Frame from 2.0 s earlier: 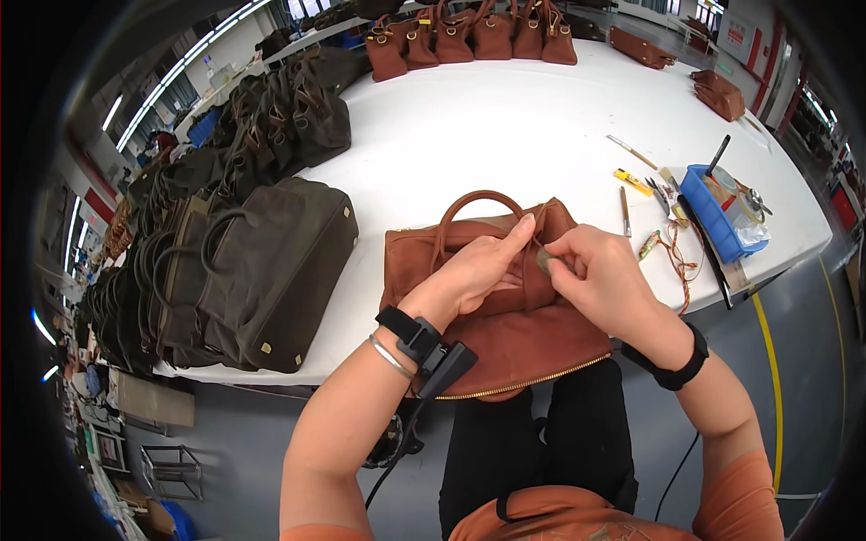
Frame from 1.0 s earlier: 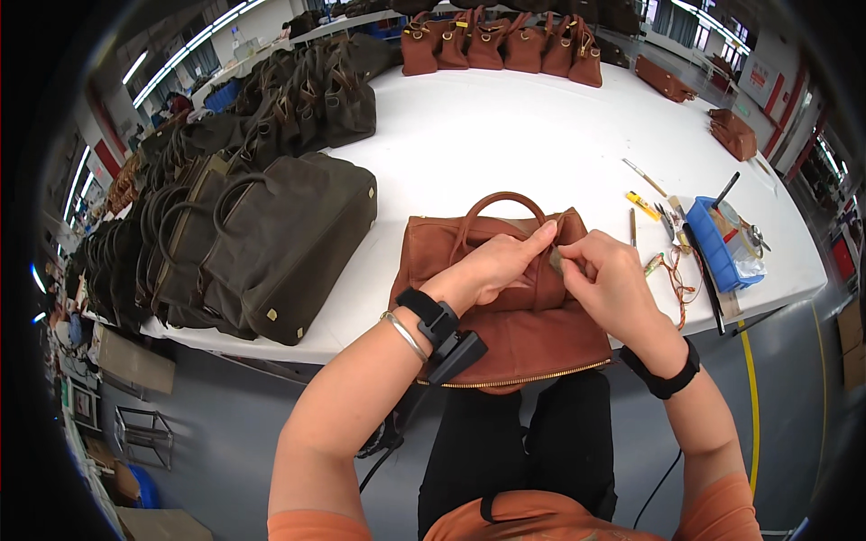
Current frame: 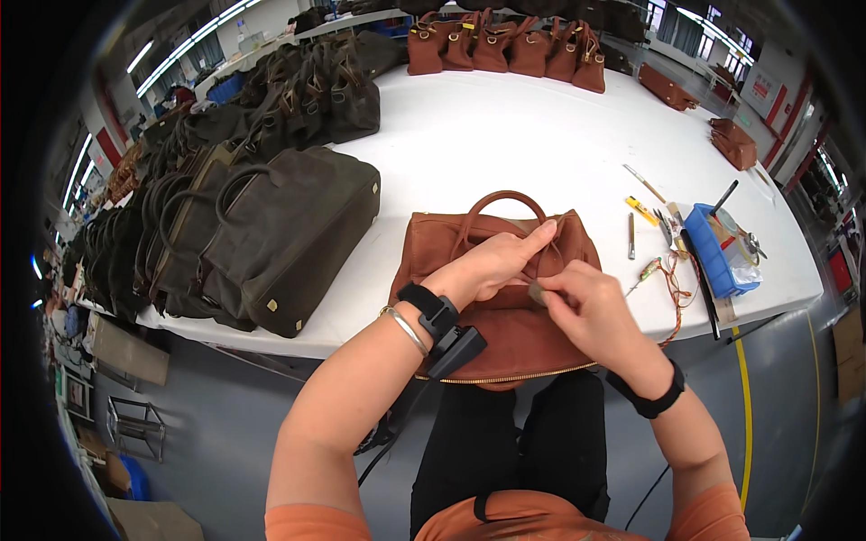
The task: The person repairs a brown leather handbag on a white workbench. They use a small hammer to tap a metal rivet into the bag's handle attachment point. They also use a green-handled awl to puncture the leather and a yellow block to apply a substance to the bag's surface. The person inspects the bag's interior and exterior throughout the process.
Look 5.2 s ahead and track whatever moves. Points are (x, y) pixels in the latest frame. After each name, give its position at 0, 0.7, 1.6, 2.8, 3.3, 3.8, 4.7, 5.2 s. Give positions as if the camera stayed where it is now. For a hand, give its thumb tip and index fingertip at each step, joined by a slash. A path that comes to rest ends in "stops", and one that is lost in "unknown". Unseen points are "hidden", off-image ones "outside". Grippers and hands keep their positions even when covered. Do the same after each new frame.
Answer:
small grey-yellow block: (537, 293) (562, 253) (564, 260) (593, 265) (559, 266) (562, 267) (563, 265) (581, 286)
left hand: (554, 224)/(547, 268) (549, 219)/(545, 259) (562, 271)/(560, 277) (554, 296)/(560, 276) (555, 301)/(566, 275) (554, 301)/(569, 275) (551, 301)/(569, 273) (554, 292)/(566, 259)
right hand: (552, 299)/(547, 291) (566, 270)/(568, 256) (576, 276)/(575, 258) (605, 273)/(602, 264) (571, 277)/(571, 267) (573, 280)/(572, 271) (574, 281)/(576, 271) (591, 288)/(586, 283)

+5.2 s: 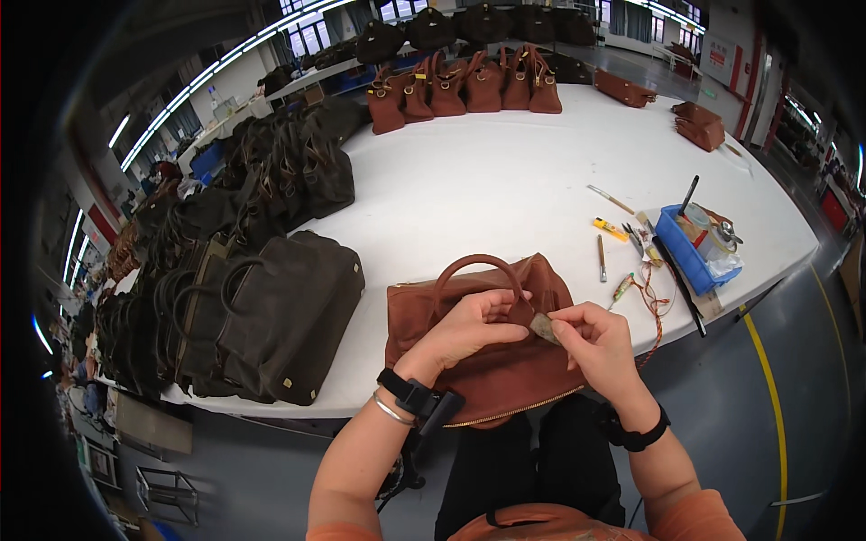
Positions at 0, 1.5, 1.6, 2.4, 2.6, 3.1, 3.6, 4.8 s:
brown leather handbag: (479, 338) (498, 330) (497, 330) (488, 335) stops
small grey-yellow block: (544, 327) (582, 265) stops
green-tipped awl with braided cord: (622, 288) (622, 288) (622, 288) (642, 263) (599, 259) (579, 270) (579, 271) (584, 277)
left hand: (524, 334)/(533, 300) (518, 314)/(503, 269) (516, 314)/(504, 271) (526, 309)/(508, 263) (526, 307)/(511, 265) (528, 313)/(516, 268) (528, 314)/(516, 268) (522, 309)/(511, 265)
right hand: (556, 326)/(551, 321) (588, 294)/(587, 280) (600, 293)/(611, 277) (628, 273)/(626, 270) (568, 276)/(574, 267) (544, 285)/(556, 276) stops

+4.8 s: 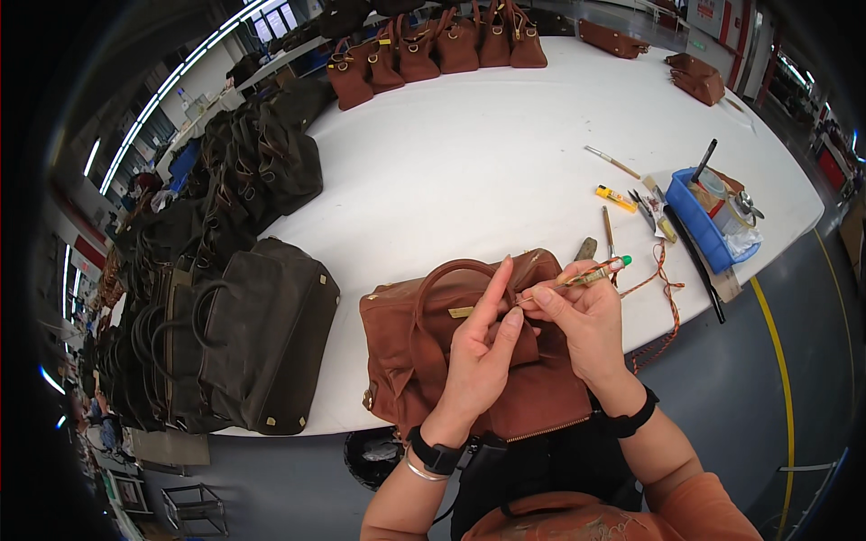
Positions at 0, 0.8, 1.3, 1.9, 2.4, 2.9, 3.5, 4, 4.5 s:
green-tipped awl with braided cord: (593, 275) (639, 263) (736, 275) (729, 268) (707, 285) (600, 271) (589, 264) stops
left hand: (519, 314)/(502, 260) (503, 303)/(492, 266) (492, 297)/(486, 267) (490, 296)/(480, 264) (510, 307)/(483, 251) (520, 310)/(489, 257) (518, 308)/(511, 271) (518, 308)/(522, 273) (518, 309)/(523, 275)
right hand: (543, 290)/(558, 279) (608, 270)/(605, 266) (744, 262)/(714, 261) (734, 254)/(712, 249) (699, 280)/(682, 266) (560, 283)/(565, 275) (549, 275)/(560, 266) stops

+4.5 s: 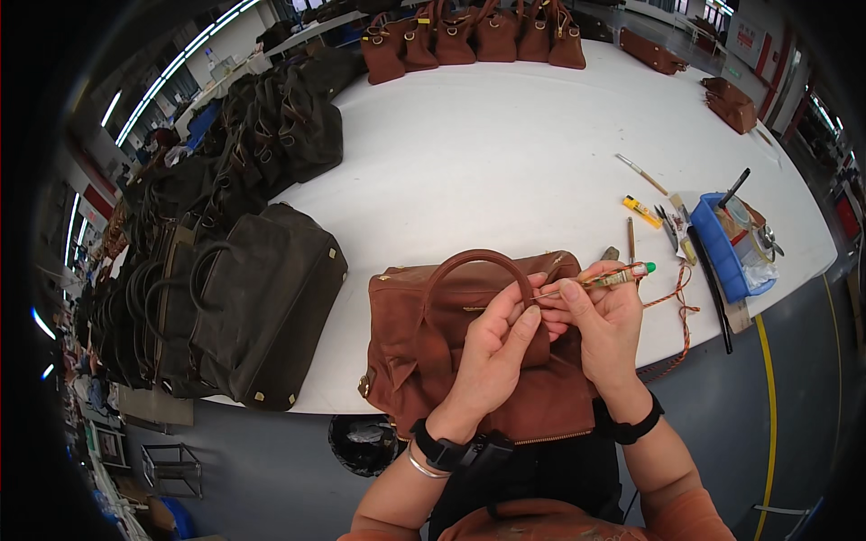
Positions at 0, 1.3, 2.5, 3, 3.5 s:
green-tipped awl with braided cord: (613, 277) (592, 328) (612, 308) (648, 254) (552, 274)
left hand: (536, 310)/(545, 276) (523, 299)/(543, 291) stops
right hand: (570, 282)/(585, 271) (543, 318)/(555, 308) (558, 304)/(563, 303) (619, 277)/(619, 279) (539, 305)/(563, 314)

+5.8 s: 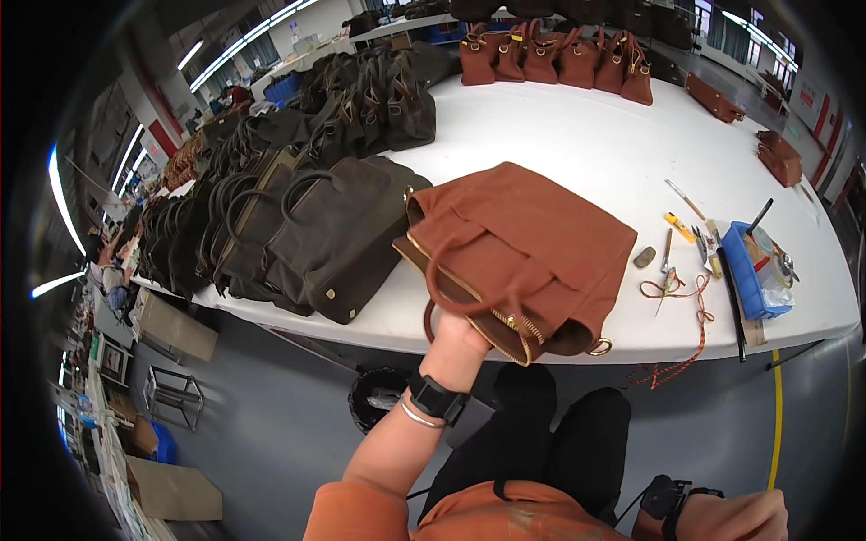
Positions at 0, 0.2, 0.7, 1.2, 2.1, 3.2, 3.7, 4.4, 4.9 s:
brown leather handbag: (521, 260) (525, 268) (529, 282) (532, 289) (535, 300) (550, 297) (542, 298) stops
green-tipped awl with braided cord: (668, 281) (668, 281) (668, 281) (668, 281) (668, 281) (668, 281) (664, 283) (665, 256) (653, 254)
left hand: (450, 252)/(481, 235) (485, 287)/(494, 275) (538, 388)/(546, 346) (512, 393)/(519, 383) (534, 325)/(532, 277) (584, 276)/(578, 226) (589, 277)/(573, 219) stops

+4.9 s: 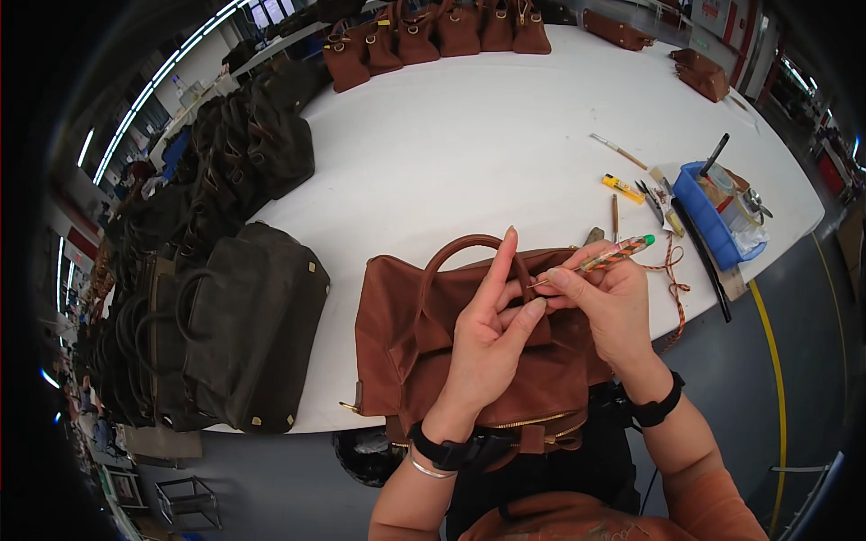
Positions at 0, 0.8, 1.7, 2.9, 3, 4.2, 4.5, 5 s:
green-tipped awl with braided cord: (612, 256) (610, 256) (607, 262) (616, 293) (616, 293) (601, 299) (619, 292) (549, 262)
left hand: (541, 305)/(506, 233) (543, 306)/(504, 237) (510, 289)/(502, 244) (521, 292)/(516, 248) (522, 292)/(516, 248) (522, 297)/(514, 253) stops
right hand: (558, 271)/(564, 267) (554, 272)/(556, 270) (545, 280)/(554, 278) (555, 296)/(564, 294) (555, 296)/(564, 294) (538, 305)/(545, 305) (557, 290)/(566, 292) (529, 302)/(547, 316)

